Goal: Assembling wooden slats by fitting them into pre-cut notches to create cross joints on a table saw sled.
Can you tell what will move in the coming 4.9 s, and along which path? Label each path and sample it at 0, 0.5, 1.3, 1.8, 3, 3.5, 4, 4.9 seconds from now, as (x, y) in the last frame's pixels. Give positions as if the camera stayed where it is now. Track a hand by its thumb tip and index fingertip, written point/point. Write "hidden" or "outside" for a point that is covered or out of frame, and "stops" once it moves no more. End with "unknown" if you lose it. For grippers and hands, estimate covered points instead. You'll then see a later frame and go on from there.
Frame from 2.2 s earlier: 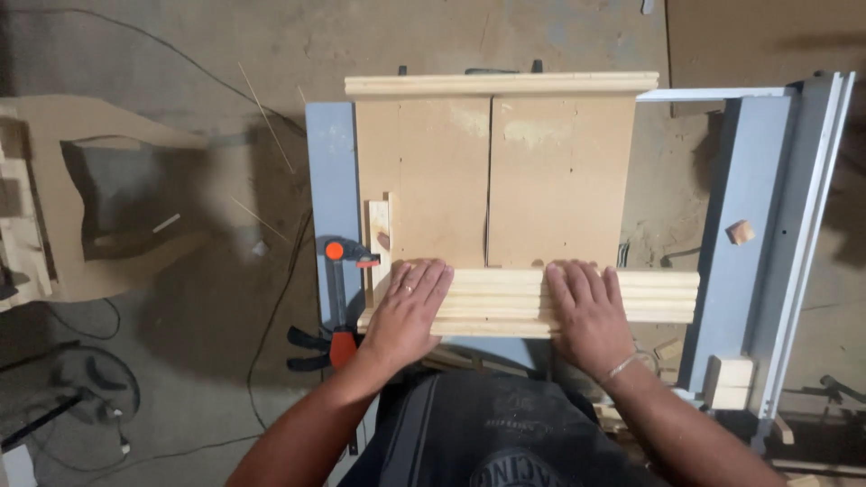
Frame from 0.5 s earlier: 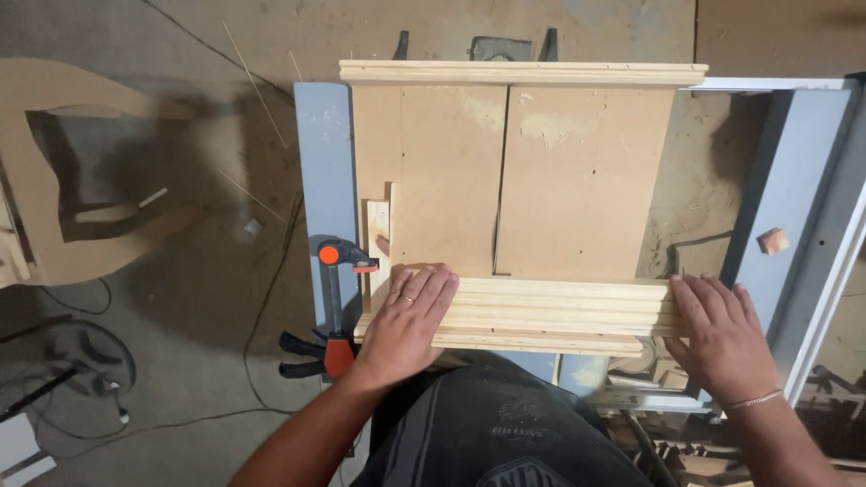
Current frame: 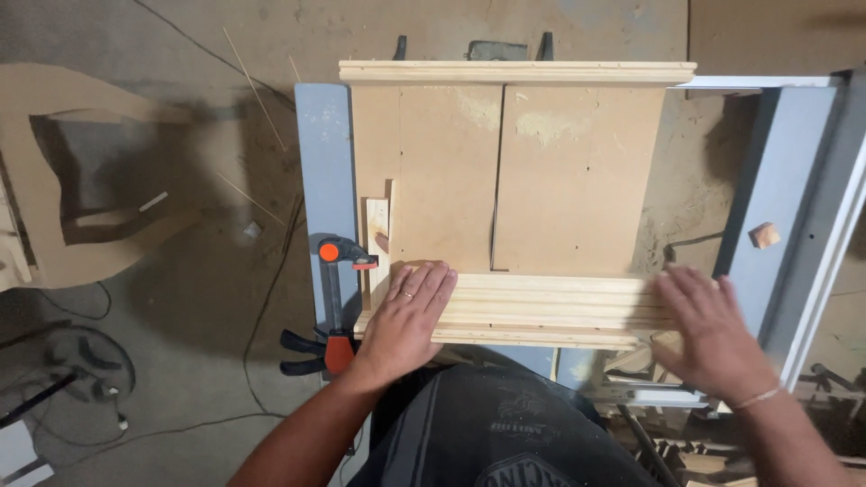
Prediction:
wooden crosscut sled with clamp: (498, 203) (498, 195) (513, 275) outside stops
bundle of notched wooden slats: (544, 302) (542, 278) (550, 266) (546, 322) (552, 266) (547, 221) (541, 220) (557, 218)
left hand: (436, 334)/(454, 274) (437, 315)/(454, 254) (440, 305)/(455, 243) (437, 356)/(454, 295) (453, 300)/(452, 232) (445, 256)/(449, 202) (439, 249)/(446, 194) (453, 248)/(461, 192)
right hand: (648, 351)/(652, 279) (578, 321)/(567, 252) (578, 299)/(571, 239) (573, 375)/(579, 304) (663, 311)/(677, 245) (643, 253)/(657, 196) (544, 248)/(561, 190) (562, 243)/(577, 188)

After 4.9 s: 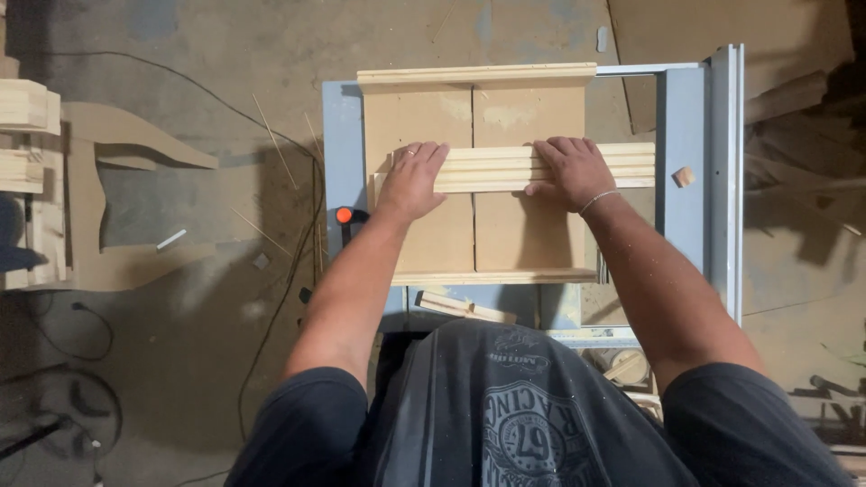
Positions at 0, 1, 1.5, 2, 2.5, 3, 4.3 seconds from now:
bundle of notched wooden slats: (522, 166) (509, 182) (518, 198) (512, 192) (532, 192) (580, 268) (752, 354)
left hand: (441, 198)/(445, 149) (430, 215)/(432, 166) (444, 222)/(446, 180) (438, 223)/(440, 175) (441, 223)/(446, 159) (436, 365)/(450, 374) (448, 383)/(446, 388)
right hand: (530, 191)/(536, 145) (518, 205)/(524, 161) (532, 220)/(538, 175) (528, 214)/(530, 171) (560, 218)/(558, 174) (611, 329)/(579, 305) (766, 410)/(740, 377)

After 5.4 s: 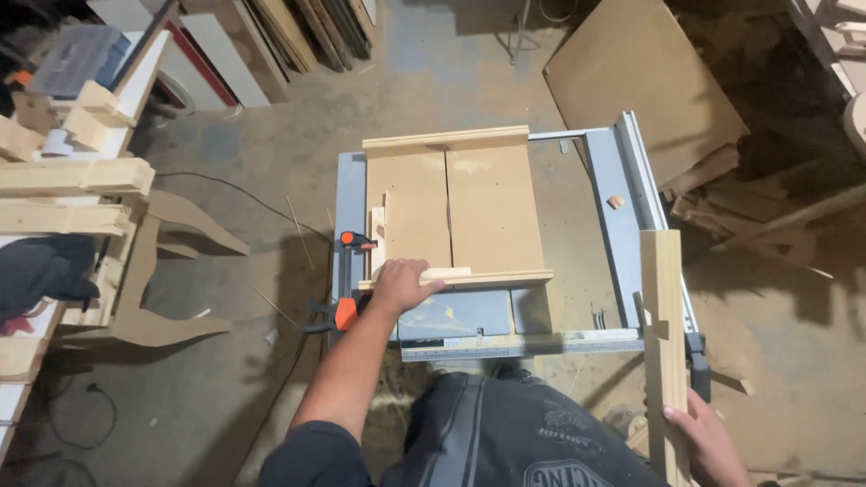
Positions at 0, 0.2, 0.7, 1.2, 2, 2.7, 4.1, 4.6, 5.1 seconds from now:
wooden crosscut sled with clamp: (451, 210) (448, 224) (444, 246) stops
bundle of notched wooden slats: (664, 358) (644, 365) (609, 350) (522, 241) (504, 227) stops
short notched wooden piece: (430, 275) (429, 290) (430, 314) (434, 312) (404, 337) (525, 319) (574, 294) (526, 316) (537, 328)
long notched wooden slat: hidden hidden hidden hidden hidden hidden (429, 248) (470, 288) (479, 302)
left hand: (443, 281)/(427, 268) (444, 299)/(426, 293) (439, 325)/(418, 317) (434, 325)/(421, 306) (413, 346)/(409, 358) (525, 329)/(525, 316) (438, 255)/(429, 248) (466, 317)/(460, 295) (479, 325)/(467, 288)
right hand: (662, 406)/(654, 395) (643, 416)/(638, 402) (613, 397)/(604, 385) (525, 231)/(520, 252) (521, 259)/(531, 242) (553, 407)/(544, 409) (574, 330)/(574, 334) (543, 345)/(528, 313) (545, 350)/(554, 318)

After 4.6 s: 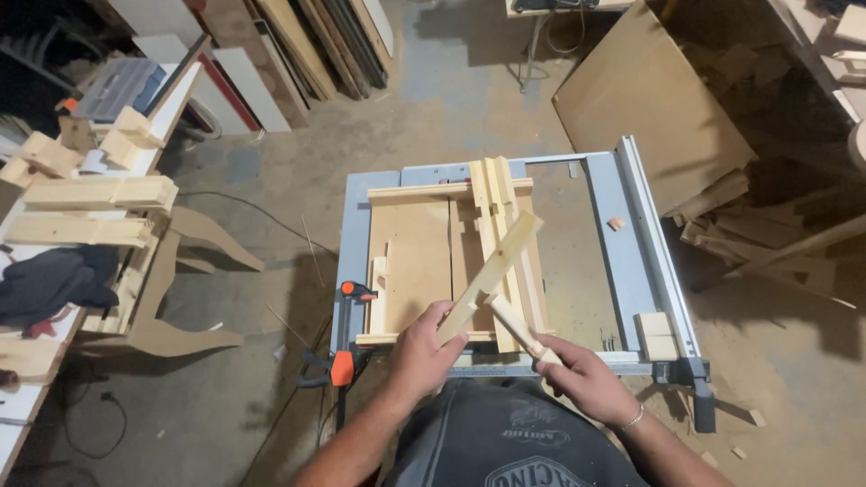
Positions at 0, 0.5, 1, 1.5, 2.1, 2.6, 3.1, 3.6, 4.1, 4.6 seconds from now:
short notched wooden piece: (526, 337) (537, 348) (536, 354) (528, 376) (527, 380) (528, 382) (529, 386) (528, 374) (545, 318) (552, 318)
long notched wooden slat: (467, 306) (476, 320) (470, 339) (467, 360) (469, 371) (471, 373) (472, 372) (470, 362) (491, 300) (498, 322)
left hand: (462, 334)/(457, 312) (476, 342)/(465, 306) (489, 367)/(471, 331) (502, 388)/(495, 338) (487, 381)/(492, 356) (488, 379)/(494, 352) (490, 382)/(495, 349) (489, 351)/(483, 354) (464, 377)/(443, 376) (448, 392)/(454, 403)
right hand: (539, 364)/(525, 333) (541, 370)/(551, 338) (541, 381)/(545, 341) (547, 408)/(534, 355) (550, 416)/(534, 358) (552, 415)/(533, 360) (553, 418)/(532, 362) (537, 404)/(533, 376) (559, 341)/(564, 334) (556, 340)/(564, 337)

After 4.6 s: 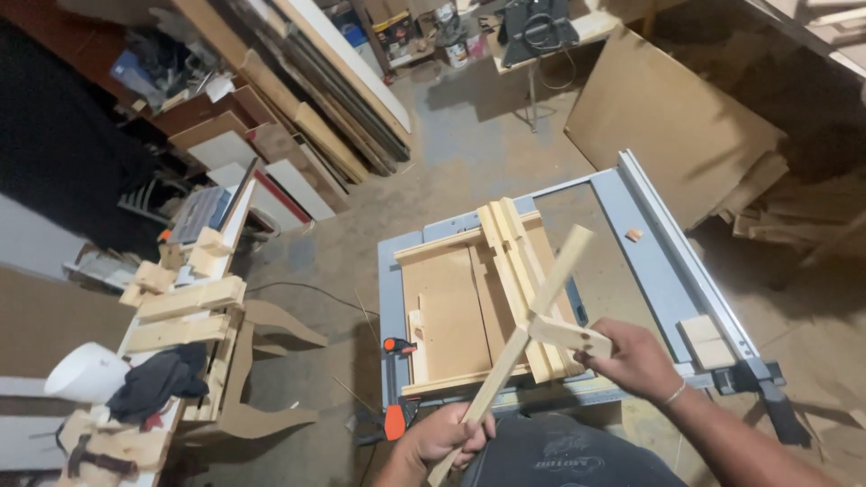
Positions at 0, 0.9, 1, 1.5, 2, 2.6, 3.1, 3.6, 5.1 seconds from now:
short notched wooden piece: (571, 337) (593, 365) (590, 367) (493, 366) (468, 372) (511, 353) (521, 352) (517, 362) (523, 377)
long notched wooden slat: (514, 348) (434, 296) stops
long notched wooden slat: hidden hidden hidden (537, 278) (558, 291) (564, 348) (578, 355) (575, 361) (579, 376)
left hand: (478, 422)/(491, 434) (451, 328)/(424, 321) (483, 326)/(464, 308) (499, 380)/(486, 377) (477, 380)/(472, 371) (527, 355)/(514, 353) (531, 357)/(520, 347) (533, 369)/(525, 368) (539, 386)/(524, 386)
right hand: (580, 358)/(588, 354) (600, 394)/(602, 380) (602, 401)/(606, 373) (543, 301)/(559, 288) (555, 317)/(565, 308) (561, 366)/(554, 338) (578, 370)/(568, 327) (567, 367)/(555, 339) (574, 387)/(561, 349)

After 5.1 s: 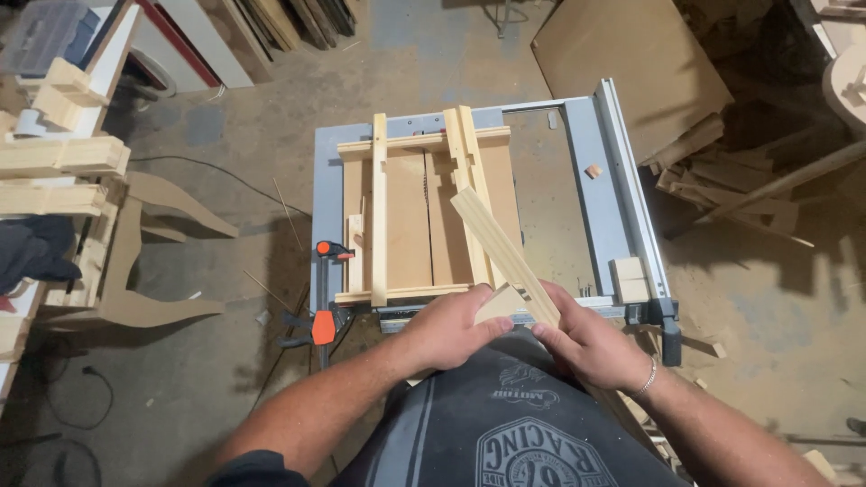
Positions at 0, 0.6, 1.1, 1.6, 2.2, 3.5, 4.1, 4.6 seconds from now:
short notched wooden piece: (492, 308) (490, 316) (485, 317) (483, 314) (477, 299) (477, 262) (412, 200) (430, 214)
long notched wooden slat: (544, 311) (547, 317) (544, 317) (541, 313) (532, 302) (525, 274) (487, 243) (466, 247)
left hand: (511, 321)/(490, 317) (505, 327)/(496, 309) (501, 330)/(488, 311) (499, 327)/(484, 315) (492, 311)/(479, 300) (496, 274)/(493, 248) (428, 197)/(418, 219) (447, 215)/(452, 221)
right hand: (539, 322)/(529, 282) (536, 335)/(535, 284) (530, 336)/(527, 288) (525, 333)/(520, 289) (515, 321)/(511, 285) (508, 294)/(513, 253) (564, 260)/(491, 223) (511, 314)/(491, 235)

